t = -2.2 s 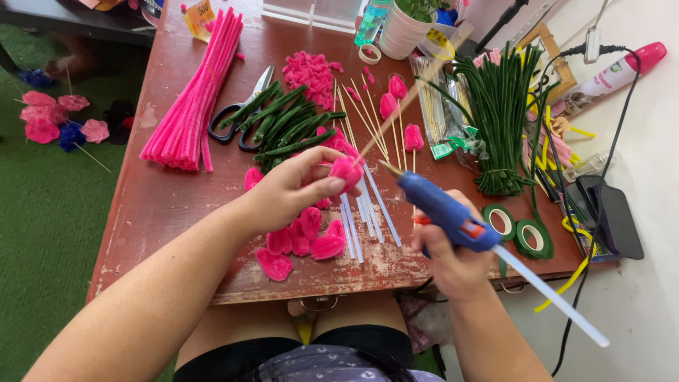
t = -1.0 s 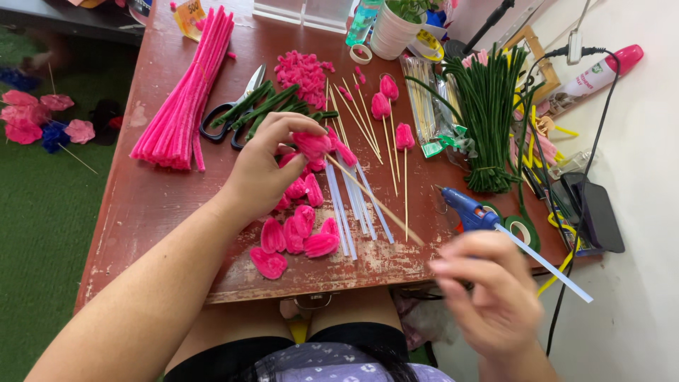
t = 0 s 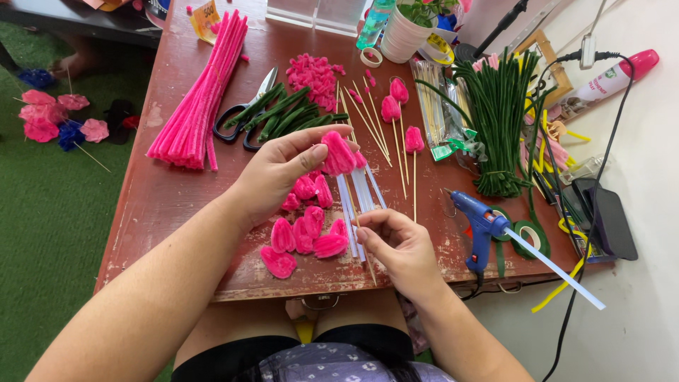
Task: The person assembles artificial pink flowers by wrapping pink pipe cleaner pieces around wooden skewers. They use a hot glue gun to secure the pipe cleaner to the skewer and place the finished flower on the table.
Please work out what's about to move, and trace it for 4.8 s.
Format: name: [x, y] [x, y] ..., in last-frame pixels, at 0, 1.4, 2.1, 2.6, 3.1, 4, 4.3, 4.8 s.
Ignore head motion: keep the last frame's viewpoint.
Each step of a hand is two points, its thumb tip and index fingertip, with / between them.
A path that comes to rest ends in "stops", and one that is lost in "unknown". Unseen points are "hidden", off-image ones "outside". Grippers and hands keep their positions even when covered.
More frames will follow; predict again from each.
pink flower on a wooden skewer: [338, 155] [348, 157] [377, 144] [370, 142] stops
left hand: [329, 148]/[349, 128] [351, 176]/[360, 136] [313, 138]/[309, 93] [312, 138]/[315, 98] [312, 137]/[321, 105] stops
right hand: [359, 230]/[357, 220] [358, 231]/[358, 224] [400, 195]/[396, 190] [395, 196]/[390, 191] [396, 199]/[394, 193] [395, 199]/[394, 190] [392, 200]/[392, 191] [388, 196]/[390, 185]

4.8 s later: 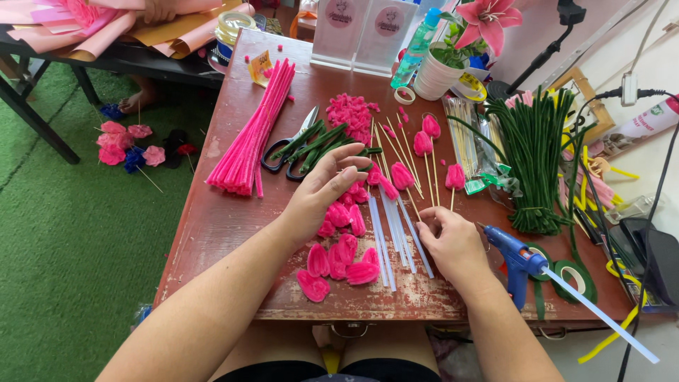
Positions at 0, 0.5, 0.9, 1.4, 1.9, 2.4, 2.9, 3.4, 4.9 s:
pink pipe cleaner petal: [388, 188] [388, 188] [388, 188] [388, 188] [388, 188] [389, 188] [376, 192] [366, 214] [373, 212]
left hand: [353, 171]/[361, 145] [353, 172]/[361, 146] [353, 170]/[362, 146] [353, 170]/[361, 146] [351, 169]/[360, 145] [321, 147]/[329, 143] [329, 173]/[328, 157] [343, 178]/[343, 172] [357, 219]/[354, 202]
right hand: [420, 226]/[421, 215] [423, 227]/[424, 218] [423, 228]/[425, 220] [425, 228]/[426, 220] [425, 228]/[427, 220] [389, 204]/[395, 186] [373, 201]/[378, 189] [355, 223]/[353, 208] [375, 206]/[376, 202]

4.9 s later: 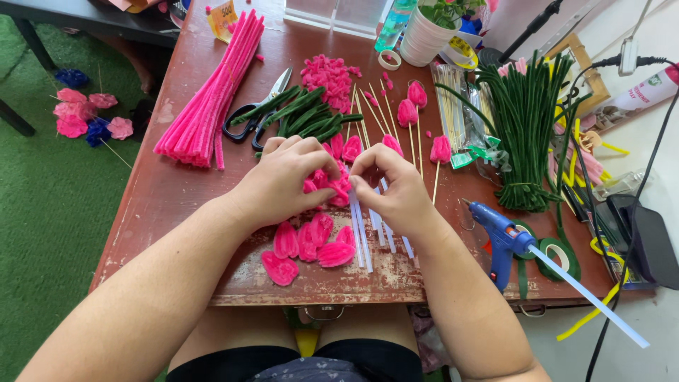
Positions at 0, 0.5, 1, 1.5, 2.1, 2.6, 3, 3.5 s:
left hand: [331, 195]/[327, 177] [348, 180]/[341, 171] [347, 177]/[342, 170] [345, 175]/[338, 168] [352, 178]/[347, 168] [350, 176]/[348, 167] [351, 175]/[347, 170] [357, 180]/[353, 170]
right hand: [351, 180]/[352, 176] [354, 171]/[350, 168] [355, 171]/[350, 165] [355, 174]/[348, 169] [348, 170]/[349, 167] [350, 166]/[352, 164] [349, 169]/[345, 171] [359, 163]/[353, 175]

